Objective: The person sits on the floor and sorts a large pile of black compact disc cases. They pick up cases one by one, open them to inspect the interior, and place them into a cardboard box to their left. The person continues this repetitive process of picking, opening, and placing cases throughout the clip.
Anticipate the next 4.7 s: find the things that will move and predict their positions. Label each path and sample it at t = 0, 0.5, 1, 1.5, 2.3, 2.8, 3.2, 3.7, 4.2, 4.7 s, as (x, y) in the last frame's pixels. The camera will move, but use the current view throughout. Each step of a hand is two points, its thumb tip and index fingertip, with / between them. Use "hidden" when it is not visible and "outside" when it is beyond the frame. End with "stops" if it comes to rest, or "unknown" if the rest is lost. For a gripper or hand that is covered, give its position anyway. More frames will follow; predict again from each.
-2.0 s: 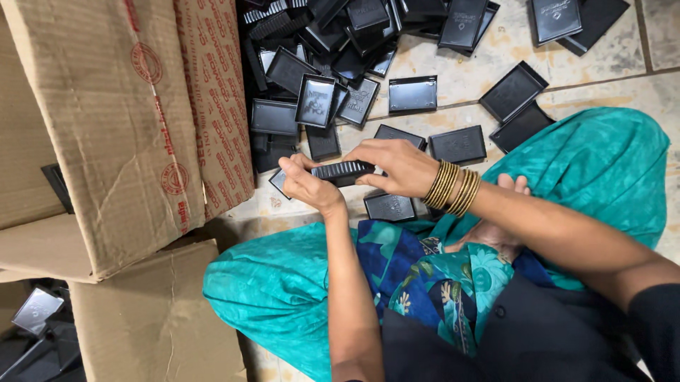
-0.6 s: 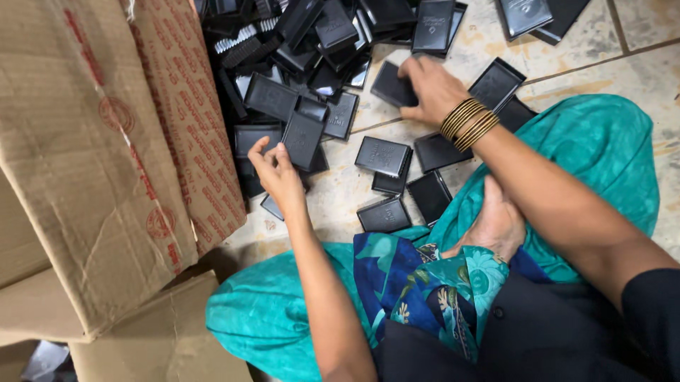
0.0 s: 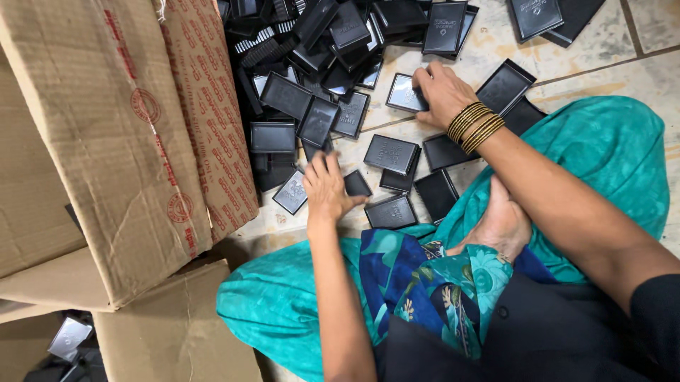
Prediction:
black plastic case tray: (406, 93) (351, 117) (347, 138) (335, 169) (355, 181) (352, 170) (347, 167) (349, 170) (345, 166) (346, 178)
black plastic case lid: (354, 185) (333, 151) (338, 150) (308, 162) (403, 169) stops
black embossed case lid: (444, 29) (444, 29) (444, 29) (444, 29) (444, 29) (446, 35) (445, 42) (354, 152) (344, 161) (349, 177)
left hand: (365, 201)/(336, 153) (323, 155)/(309, 126) (341, 158)/(320, 125) (319, 161)/(313, 162) (315, 173)/(316, 143) (322, 170)/(340, 144) (318, 164)/(326, 137) (327, 162)/(334, 134) (309, 169)/(319, 145) (345, 168)/(324, 175)
right hand: (420, 118)/(418, 86) (366, 149)/(358, 100) (359, 177)/(348, 123) (360, 177)/(358, 158) (379, 160)/(373, 160) (418, 62)/(448, 31) (426, 71)/(449, 40) (362, 175)/(348, 127) (363, 181)/(351, 139) (361, 191)/(353, 169)

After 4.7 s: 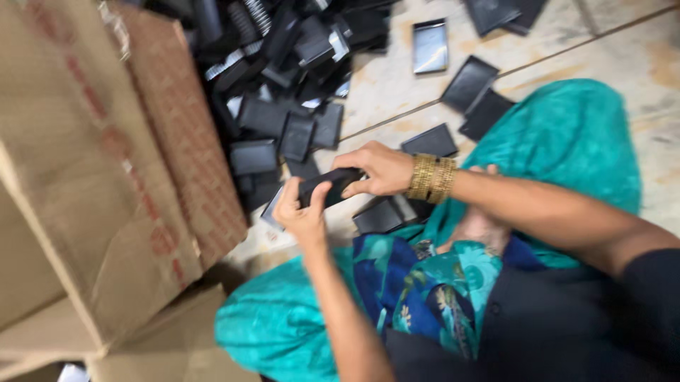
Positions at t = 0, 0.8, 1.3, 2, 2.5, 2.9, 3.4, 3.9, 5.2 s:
black plastic case lid: (380, 173) (380, 173) (380, 173) (380, 173) (380, 173) (380, 173) (380, 173) (380, 173) (395, 184)
black plastic case tray: (429, 47) (365, 99) (323, 188) (320, 169) (320, 167) (320, 190) (7, 282) hidden hidden
black embossed case lid: (491, 13) (491, 13) (491, 13) (327, 138) (326, 159) (324, 189) (7, 282) hidden hidden
black plastic case half: hidden hidden (416, 23) (416, 23) (416, 23) (416, 23) (416, 16) (392, 56) (381, 94)
left hand: (328, 178)/(308, 187) (254, 192)/(215, 191) (300, 186)/(312, 165) (307, 171)/(312, 143) (309, 172)/(308, 142) (314, 172)/(305, 193) (17, 271)/(8, 304) (382, 171)/(359, 165) (407, 189)/(397, 165)
right hand: (347, 199)/(337, 178) (385, 77)/(377, 83) (398, 91)/(398, 60) (354, 165)/(342, 121) (344, 189)/(333, 132) (349, 194)/(345, 172) (400, 49)/outside (416, 62)/(401, 36) (395, 107)/(385, 73)

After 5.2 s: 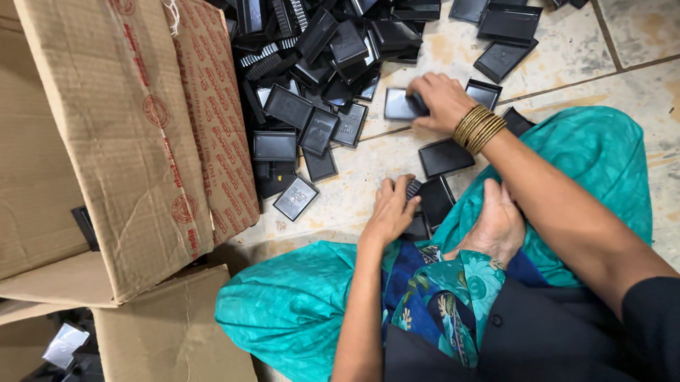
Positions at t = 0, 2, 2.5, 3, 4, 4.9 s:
black plastic case lid: (409, 191) (163, 212) (101, 215) hidden hidden hidden
black plastic case lid: (415, 227) (415, 227) (415, 227) (349, 183) (338, 189) (338, 189)
black plastic case tray: (437, 199) (439, 203) (399, 171) (393, 129) stops
black plastic case half: (405, 104) (163, 212) (101, 215) hidden hidden hidden
black plastic case tray: (504, 58) (504, 58) (504, 58) (504, 58) (382, 119) (363, 173)
black plastic case lid: (509, 22) (509, 22) (509, 22) (509, 22) (445, 89) (365, 144)
left hand: (417, 201)/(410, 176) (125, 231)/(144, 248) (44, 240)/(70, 262) unknown
right hand: (415, 120)/(410, 86) (406, 186)/(404, 187) (417, 174)/(411, 171) (397, 219)/(366, 193) (448, 97)/(453, 62) (374, 176)/(356, 136)

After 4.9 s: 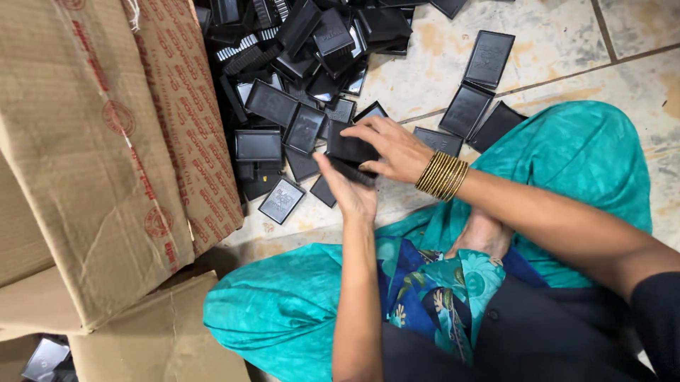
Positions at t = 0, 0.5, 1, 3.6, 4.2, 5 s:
black plastic case lid: (352, 143) (350, 149) (347, 167) hidden hidden hidden
black plastic case half: hidden hidden hidden (343, 193) (341, 163) (341, 158)
black plastic case half: hidden hidden hidden outside (352, 110) (343, 155)
left hand: (312, 156)/(338, 133) (311, 155)/(317, 126) (304, 152)/(315, 154) (348, 212)/(340, 172) (316, 168)/(317, 133) (304, 180)/(303, 139)
right hand: (363, 170)/(343, 129) (356, 180)/(343, 129) (364, 172)/(358, 149) (495, 15)/outside (370, 147)/(360, 91) (362, 177)/(359, 149)

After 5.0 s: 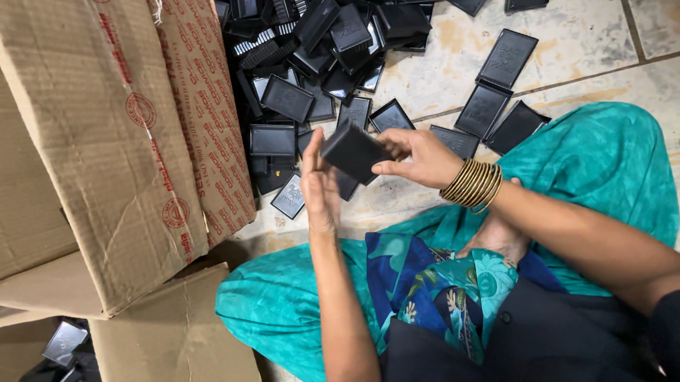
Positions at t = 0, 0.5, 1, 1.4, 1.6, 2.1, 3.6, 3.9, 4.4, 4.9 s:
black plastic case tray: (482, 109) (482, 109) (466, 111) (412, 181) (416, 210) (436, 222) (356, 147) (352, 146) (363, 141) (372, 165)
black plastic case half: (516, 127) (516, 127) (516, 127) (504, 142) (499, 148) (451, 59) (369, 131) (368, 129) (369, 137) (373, 165)
black plastic case half: (354, 155) (309, 191) hidden hidden hidden hidden hidden hidden hidden hidden
black plastic case half: (356, 152) (309, 191) hidden hidden hidden hidden hidden hidden hidden hidden
left hand: (317, 176)/(317, 135) (312, 174)/(289, 191) (128, 227)/(96, 234) (383, 157)/(390, 135) (352, 161)/(388, 154) (429, 223)/(422, 197) (353, 148)/(330, 119) (351, 152)/(326, 123) (361, 155)/(335, 122) (353, 154)/(346, 169)
right hand: (375, 174)/(372, 146) (380, 196)/(367, 160) (479, 103)/(493, 76) (441, 141)/(438, 117) (497, 139)/(493, 104) (487, 85)/(485, 68) (378, 164)/(371, 114) (379, 164)/(370, 112) (376, 173)/(368, 120) (379, 179)/(377, 153)

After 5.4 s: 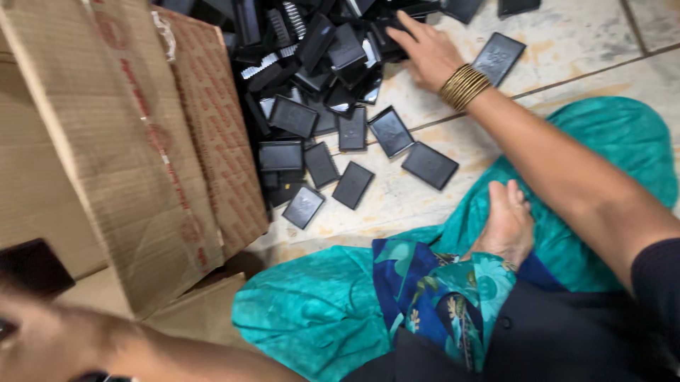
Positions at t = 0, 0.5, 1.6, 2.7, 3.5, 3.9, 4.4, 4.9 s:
black embossed case lid: (303, 207) (312, 196) (342, 174) (82, 249) hidden hidden hidden hidden
black embossed case lid: (497, 58) (497, 58) (497, 58) (447, 78) (366, 164) (355, 173) (350, 177) (361, 167)
black plastic case half: (391, 37) (398, 62) (342, 169) (83, 250) hidden hidden hidden hidden
black plastic case lid: hidden hidden (401, 70) (401, 70) (401, 77) (381, 85) (364, 159) (370, 161)
left hand: (4, 279)/outside (330, 209)/(301, 181) (324, 180)/(323, 150) (268, 240)/(270, 238) (359, 193)/(381, 163) (332, 176)/(349, 148) (334, 172)/(341, 144) (336, 171)/(351, 145)
right hand: (404, 65)/(385, 25) (415, 86)/(418, 58) (365, 199)/(351, 151) (441, 106)/(454, 49) (407, 105)/(410, 73) (392, 120)/(395, 82) (375, 183)/(360, 134) (373, 190)/(369, 139)

